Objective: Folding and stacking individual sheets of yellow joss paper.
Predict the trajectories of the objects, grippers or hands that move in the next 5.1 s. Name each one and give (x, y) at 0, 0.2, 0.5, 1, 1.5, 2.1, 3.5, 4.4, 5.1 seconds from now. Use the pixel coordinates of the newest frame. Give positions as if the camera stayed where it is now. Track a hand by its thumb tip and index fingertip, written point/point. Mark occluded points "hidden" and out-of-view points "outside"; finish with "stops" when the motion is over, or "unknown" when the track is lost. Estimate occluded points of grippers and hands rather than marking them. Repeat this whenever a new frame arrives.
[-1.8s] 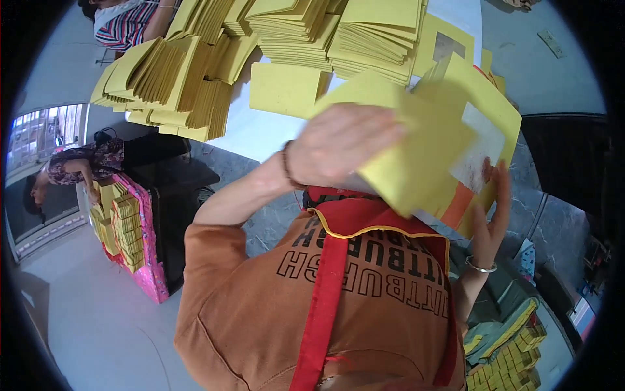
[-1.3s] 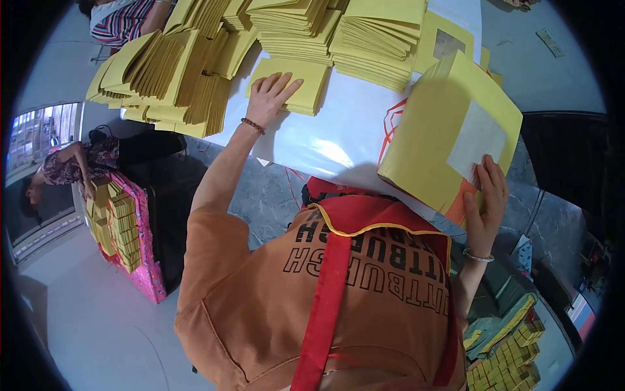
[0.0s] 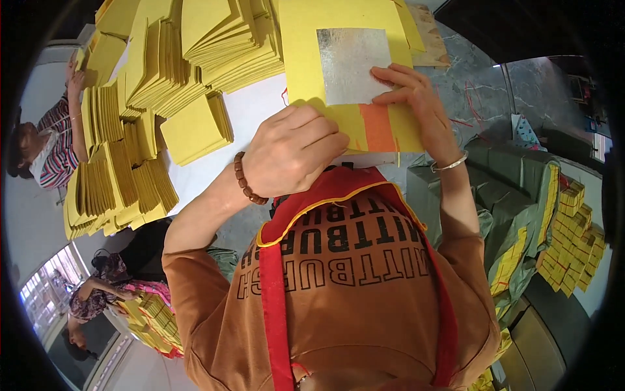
yellow joss paper with silver foil: (350, 80) (350, 80) (350, 81) (350, 80) (353, 82) (352, 79) (351, 69) (344, 53) (347, 62)
left hand: (332, 151)/(343, 138) (331, 143)/(337, 136) (328, 135)/(329, 131) (337, 145)/(350, 130) (341, 163)/(355, 134) (336, 151)/(350, 135) (303, 102)/(303, 94) (289, 72)/(270, 31) (360, 122)/(373, 77)
right hand: (408, 95)/(379, 101) (416, 92)/(379, 102) (419, 95)/(377, 102) (393, 127)/(385, 111) (394, 122)/(386, 112) (401, 122)/(388, 109) (401, 123)/(400, 101) (402, 93)/(397, 72) (372, 152)/(375, 96)

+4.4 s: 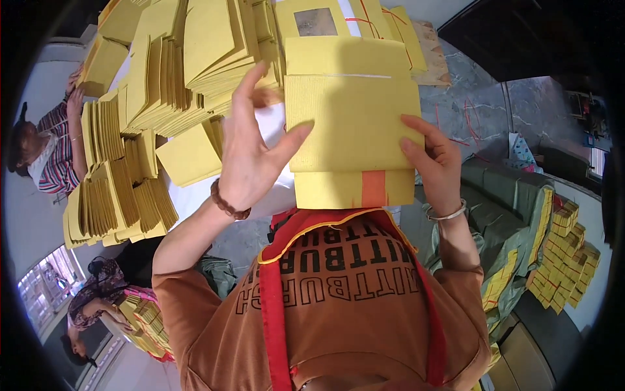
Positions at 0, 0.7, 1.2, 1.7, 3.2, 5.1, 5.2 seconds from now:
yellow joss paper with silver foil: (353, 119) (355, 122) (341, 123) (193, 157) (184, 151) stops
left hand: (294, 121)/(277, 76) (361, 168)/(377, 126) (347, 151)/(364, 115) (191, 168)/(195, 145) (340, 190)/(347, 183) (311, 134)/(308, 127) (310, 129)/(309, 127)
right hand: (404, 143)/(401, 119) (370, 198)/(377, 143) (474, 150)/(472, 96) (432, 137)/(415, 109) (412, 142)/(391, 139) (393, 145)/(395, 122) (394, 143)/(396, 118)

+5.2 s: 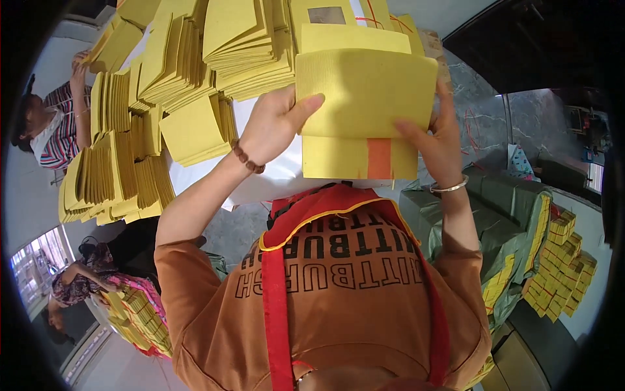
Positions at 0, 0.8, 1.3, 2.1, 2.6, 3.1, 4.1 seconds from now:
yellow joss paper with silver foil: (363, 93) (354, 98) (355, 93) (356, 93) (333, 102) (205, 129) (205, 131)
left hand: (321, 101)/(319, 103) (317, 94)/(311, 97) (367, 171)/(391, 114) (360, 146)/(370, 96) (298, 129)/(305, 91) (191, 146)/(202, 123) (207, 156)/(205, 124)
right hand: (398, 121)/(401, 99) (395, 118)/(396, 94) (395, 117)/(396, 92) (377, 165)/(392, 120) (417, 129)/(414, 105) (396, 140)/(391, 117) (398, 139)/(392, 119)

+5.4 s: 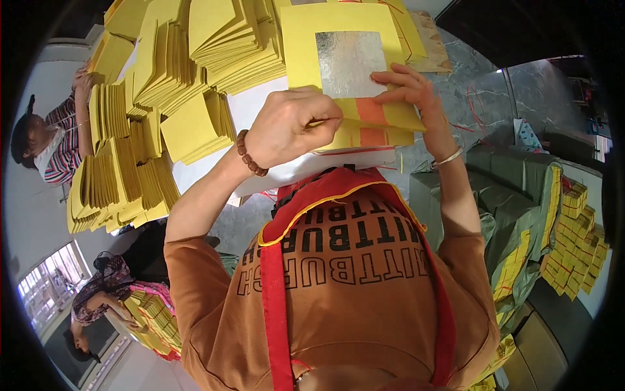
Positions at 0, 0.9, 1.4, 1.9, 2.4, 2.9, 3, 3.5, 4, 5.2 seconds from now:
yellow joss paper with silver foil: (349, 76) (351, 102) (348, 79) (345, 82) (343, 80) (343, 76) (345, 78) (344, 78) (335, 62) (210, 127)
left hand: (330, 124)/(330, 121) (300, 141)/(317, 119) (296, 86)/(300, 91) (297, 83)/(304, 92) (292, 73)/(291, 104) (354, 150)/(366, 82) (358, 149)/(365, 84) (348, 136)/(354, 82) (339, 109)/(342, 74) (212, 133)/(206, 126)
right hand: (422, 87)/(378, 97) (398, 128)/(387, 114) (388, 109)/(388, 78) (389, 102)/(388, 78) (389, 93)/(385, 73) (388, 92)/(385, 71) (387, 92)/(385, 71) (361, 157)/(362, 105) (418, 106)/(405, 67) (396, 100)/(387, 86)

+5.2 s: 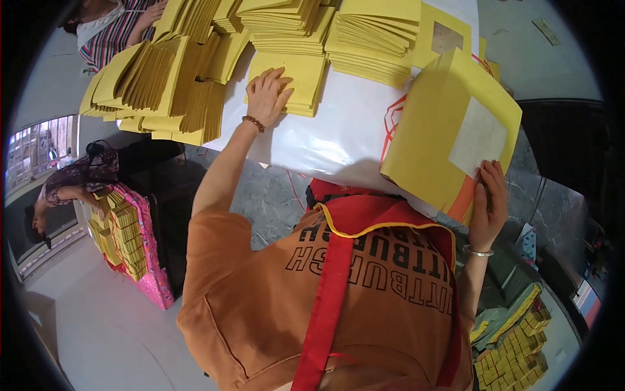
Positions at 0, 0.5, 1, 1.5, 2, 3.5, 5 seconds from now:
yellow joss paper with silver foil: (287, 82) (272, 78) (286, 71) stops
yellow joss paper with silver foil: (459, 139) (459, 139) (459, 145) (465, 147) (465, 147) (466, 141) (478, 140)
left hand: (291, 92)/(289, 80) (344, 89)/(346, 79) (418, 204)/(444, 189) (444, 182)/(448, 179) (450, 168)/(445, 163) (432, 133)/(426, 133) (452, 190)/(475, 149)
right hand: (481, 186)/(482, 171) (475, 186)/(479, 171) (470, 183)/(477, 173) (510, 199)/(471, 181) (478, 196)/(472, 179) (484, 176)/(493, 155) (438, 204)/(456, 167)

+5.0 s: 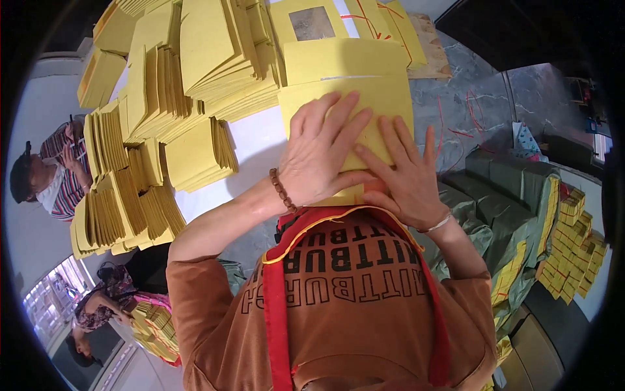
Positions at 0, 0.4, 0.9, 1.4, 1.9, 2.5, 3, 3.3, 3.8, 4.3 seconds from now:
yellow joss paper with silver foil: (346, 117) (336, 124) (196, 157) (190, 155) (194, 156) (177, 178) stops
left hand: (367, 172)/(364, 118) (354, 156)/(371, 116) (203, 166)/(199, 135) (192, 170)/(198, 144) (204, 176)/(205, 145) (330, 199)/(342, 170) (336, 185)/(337, 179) (333, 181)/(333, 174) (329, 166)/(328, 164) (326, 183)/(333, 148)
right hand: (362, 193)/(360, 147) (394, 171)/(388, 136) (424, 143)/(423, 106) (403, 143)/(398, 125) (400, 146)/(396, 130) (386, 149)/(384, 134) (430, 137)/(386, 142) (437, 140)/(385, 142) (437, 141)/(385, 141) (396, 143)/(392, 131)

